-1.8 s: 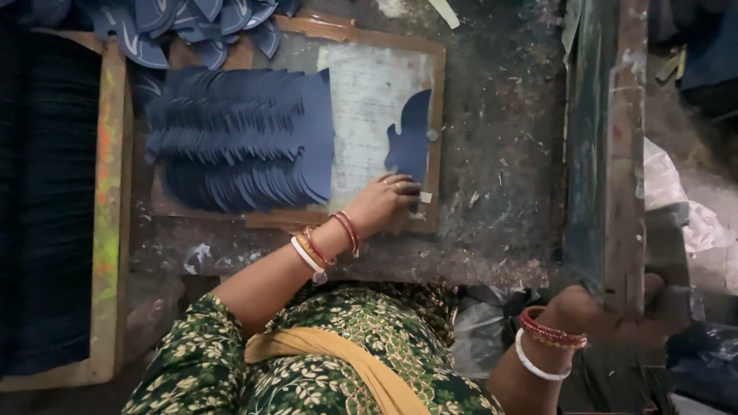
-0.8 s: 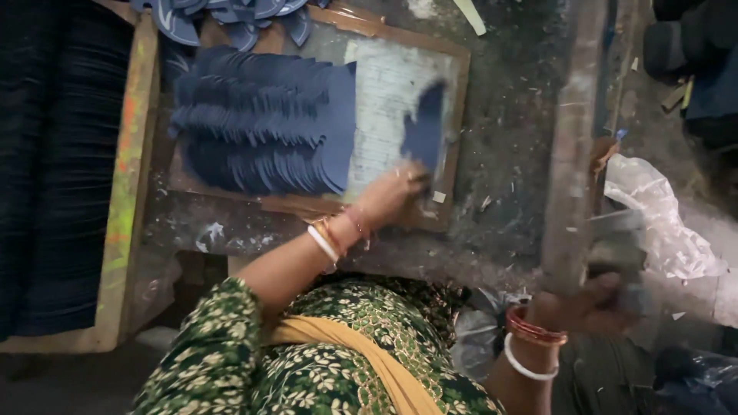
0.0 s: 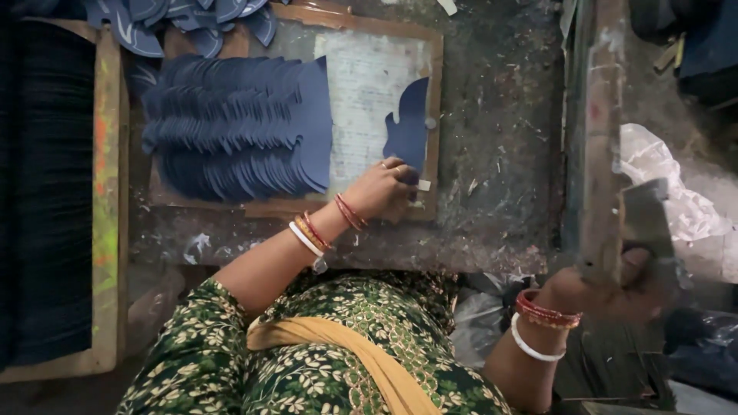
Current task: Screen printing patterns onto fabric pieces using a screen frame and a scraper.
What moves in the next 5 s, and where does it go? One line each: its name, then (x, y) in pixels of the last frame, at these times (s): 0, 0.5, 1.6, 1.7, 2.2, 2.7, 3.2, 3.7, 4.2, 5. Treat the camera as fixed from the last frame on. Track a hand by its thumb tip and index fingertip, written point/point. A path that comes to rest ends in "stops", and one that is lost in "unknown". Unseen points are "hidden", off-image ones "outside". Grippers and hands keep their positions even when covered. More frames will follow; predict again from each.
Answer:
wooden screen printing frame: (597, 138) (474, 121) (563, 121) (579, 122) (589, 132) (595, 134) (591, 136) (478, 121) (474, 120) (553, 123)
flat scraper: (652, 231) (410, 187) (603, 232) (630, 236) (650, 246) (646, 238) (635, 233) (415, 182) (408, 132) (598, 231)
blue fabric piece: (408, 129) hidden (415, 149) (415, 149) hidden hidden hidden hidden hidden hidden
blue fabric piece: hidden hidden hidden hidden (313, 114) (414, 82) (411, 133) hidden hidden (410, 147)
left hand: (402, 201)/(413, 194) (378, 254)/(354, 243) (387, 155)/(383, 156) (396, 127)/(385, 127) (314, 168)/(311, 165) (419, 143)/(423, 143) (409, 204)/(418, 195) (379, 246)/(357, 237) (377, 251)/(348, 238) (380, 148)/(373, 142)
right hand: (639, 262)/(644, 248) (425, 203)/(418, 185) (592, 245)/(585, 239) (625, 249)/(614, 247) (642, 262)/(634, 268) (631, 264)/(646, 256) (631, 255)/(616, 260) (427, 194)/(423, 179) (423, 147)/(416, 137) (584, 246)/(584, 230)

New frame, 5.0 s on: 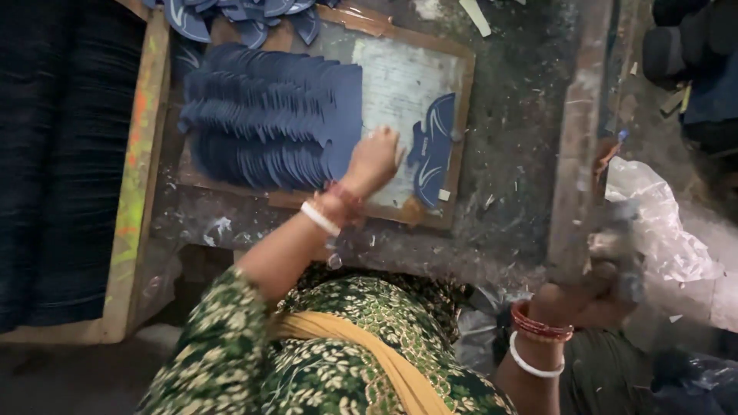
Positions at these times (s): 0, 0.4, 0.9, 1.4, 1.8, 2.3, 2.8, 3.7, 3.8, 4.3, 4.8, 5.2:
wooden screen printing frame: (586, 138) (628, 153) (626, 157) (629, 171) (584, 157) (501, 122) (498, 128) (585, 137) (596, 137) (615, 150) (627, 156) (624, 156)
flat scraper: (620, 248) (688, 274) (681, 274) (680, 283) (596, 252) (450, 211) (442, 105) (619, 249) (636, 251) (672, 272) (676, 268) (670, 260)
blue fabric piece: hidden (345, 136) (420, 115) (434, 146) (437, 152) (437, 152) (437, 152) (437, 152) (439, 151) hidden hidden hidden
blue fabric piece: hidden hidden hidden hidden hidden hidden hidden hidden hidden (345, 121) (441, 102) (435, 138)
left hand: (403, 148)/(396, 141) (342, 39)/(344, 37) (416, 183)/(426, 168) (424, 216)/(434, 206) (431, 252)/(443, 244) (388, 241)/(363, 226) (391, 247)/(363, 230) (419, 140)/(410, 128) (427, 133)/(417, 120) (361, 199)/(351, 176) (439, 172)/(443, 163) (424, 210)/(435, 199)
right hand: (607, 261)/(605, 246) (670, 293)/(669, 289) (635, 282)/(667, 296) (662, 304)/(681, 295) (594, 267)/(584, 254) (468, 231)/(466, 213) (449, 120)/(442, 101) (611, 264)/(608, 263) (627, 268)/(632, 268) (659, 291)/(669, 285) (653, 292)/(684, 291) (663, 285)/(671, 278)

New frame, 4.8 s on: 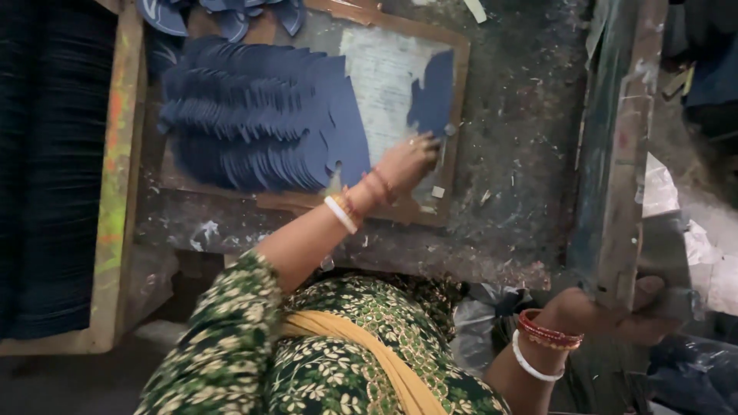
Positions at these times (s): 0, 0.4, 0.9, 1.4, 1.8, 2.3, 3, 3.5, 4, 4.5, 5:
wooden screen printing frame: (617, 150) (613, 151) (583, 140) (494, 125) (499, 122) (505, 124) (627, 133) (625, 137) (611, 142) (629, 156) (588, 144)
flat scraper: (666, 263) (660, 255) (616, 238) (427, 194) (433, 107) (439, 221) (686, 259) (682, 253) (663, 262) (679, 266) (617, 240)
blue fabric piece: (431, 98) (425, 134) (425, 136) hidden hidden hidden (445, 155) (444, 158) hidden hidden hidden
blue fabric piece: (348, 133) (348, 133) (348, 133) (348, 133) (348, 133) (348, 133) (348, 133) (348, 133) (384, 132) (432, 122) (424, 142)
left hand: (431, 168)/(435, 159) (416, 208)/(427, 196) (426, 211)/(435, 172) (399, 243)/(378, 222) (385, 248)/(358, 233) (398, 255)/(376, 238) (369, 76)/(379, 68) (432, 133)/(434, 127) (380, 200)/(389, 189) (422, 204)/(433, 184) (414, 229)/(429, 221)
right hand: (644, 287)/(675, 285) (652, 280)/(661, 273) (613, 253)/(612, 252) (439, 211)/(433, 191) (440, 125)/(431, 105) (447, 239)/(443, 222) (660, 286)/(670, 279) (658, 276)/(674, 271) (642, 285)/(649, 282) (668, 285)/(670, 284) (613, 261)/(615, 259)

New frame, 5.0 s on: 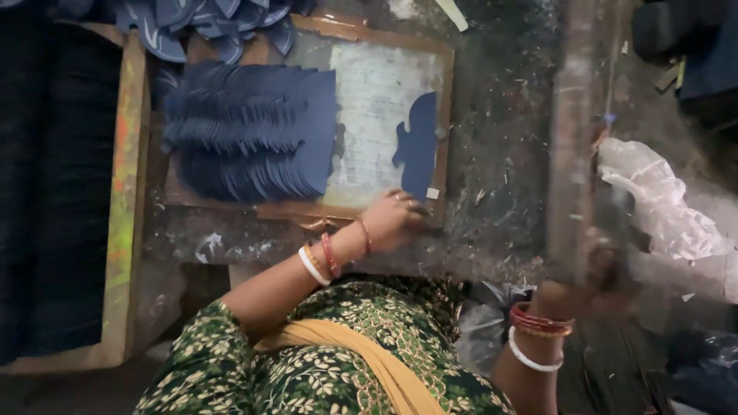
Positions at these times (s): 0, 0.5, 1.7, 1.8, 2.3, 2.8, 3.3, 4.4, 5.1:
wooden screen printing frame: (579, 141) (482, 125) (597, 126) (604, 128) (610, 146) (617, 141) (581, 134) (491, 130) (478, 128)
flat scraper: (613, 236) (418, 119) (650, 242) (660, 251) (665, 256) (661, 250) (620, 235) (433, 162) (417, 204)
blue fabric piece: hidden hidden (325, 125) (325, 125) (364, 159) (424, 117) (416, 141) hidden hidden
left hand: (411, 233)/(426, 224) (378, 247)/(352, 236) (411, 138)/(406, 126) (404, 126)/(405, 116) (384, 240)/(385, 215) (413, 207)/(426, 183) (415, 219)/(419, 214) (389, 248)/(361, 234) (386, 251)/(359, 234)
right hand: (610, 257)/(612, 256) (428, 137)/(421, 120) (641, 265)/(644, 261) (653, 268)/(658, 263) (648, 275)/(658, 274) (655, 272)/(664, 266) (616, 249)/(615, 245) (436, 168)/(444, 167) (425, 217)/(418, 201)

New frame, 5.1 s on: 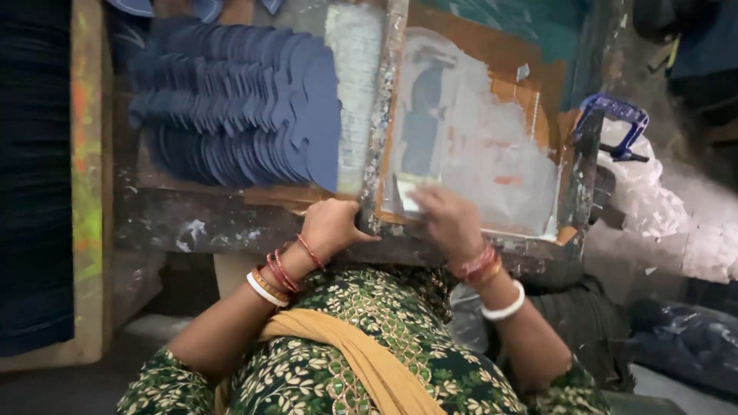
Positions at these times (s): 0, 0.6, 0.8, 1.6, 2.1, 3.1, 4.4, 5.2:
wooden screen printing frame: (479, 113) (554, 127) (573, 121) (605, 135) (608, 136) (483, 112) (601, 128) (617, 139)
flat scraper: (412, 194) (582, 230) (616, 236) (650, 246) (651, 240) (433, 69) (643, 249) (662, 254)
blue fabric piece: hidden hidden (316, 110) (400, 62) (416, 110) hidden (421, 130) hidden
blue fabric piece: hidden hidden hidden hidden hidden hidden (305, 107) (403, 62)
left hand: (378, 241)/(349, 223) (395, 152)/(391, 142) (399, 111)/(392, 101) (412, 137)/(421, 123) (413, 192)/(425, 178) (372, 239)/(345, 223) (404, 118)/(403, 104) (416, 138)/(420, 121)
right hand: (420, 208)/(414, 190) (577, 247)/(578, 236) (609, 257)/(614, 250) (654, 263)/(644, 261) (650, 267)/(648, 258) (434, 77)/(439, 71) (631, 268)/(634, 260) (650, 275)/(656, 267)

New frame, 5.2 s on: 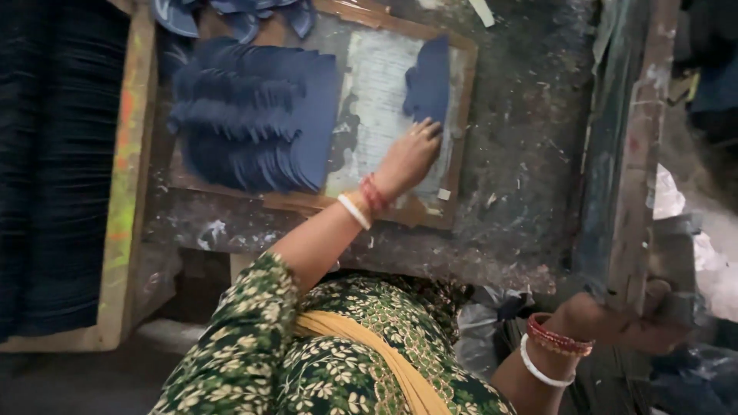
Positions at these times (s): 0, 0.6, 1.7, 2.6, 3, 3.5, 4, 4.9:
wooden screen printing frame: (628, 156) (636, 165) (593, 151) (504, 132) (522, 136) (629, 149) (628, 156) (636, 164)
flat scraper: (675, 267) (678, 274) (619, 251) (428, 205) (494, 238) (677, 275) (672, 276) (684, 264)
blue fabric piece: (428, 83) (397, 112) (432, 144) (432, 144) (432, 144) (438, 145) hidden hidden
blue fabric piece: hidden (355, 86) (355, 86) (355, 86) (355, 86) (355, 86) (418, 105) (444, 134)
left hand: (435, 153)/(441, 138) (395, 171)/(401, 163) (429, 241)/(444, 235) (389, 256)/(366, 237) (419, 274)/(414, 251) (421, 122)/(424, 116) (423, 174)/(425, 159) (430, 209)/(437, 201)
right hand: (662, 287)/(669, 282) (671, 292)/(672, 289) (619, 260)/(620, 256) (437, 226)/(426, 203) (494, 246)/(503, 235) (664, 290)/(664, 283) (662, 294)/(661, 289) (680, 285)/(679, 279)

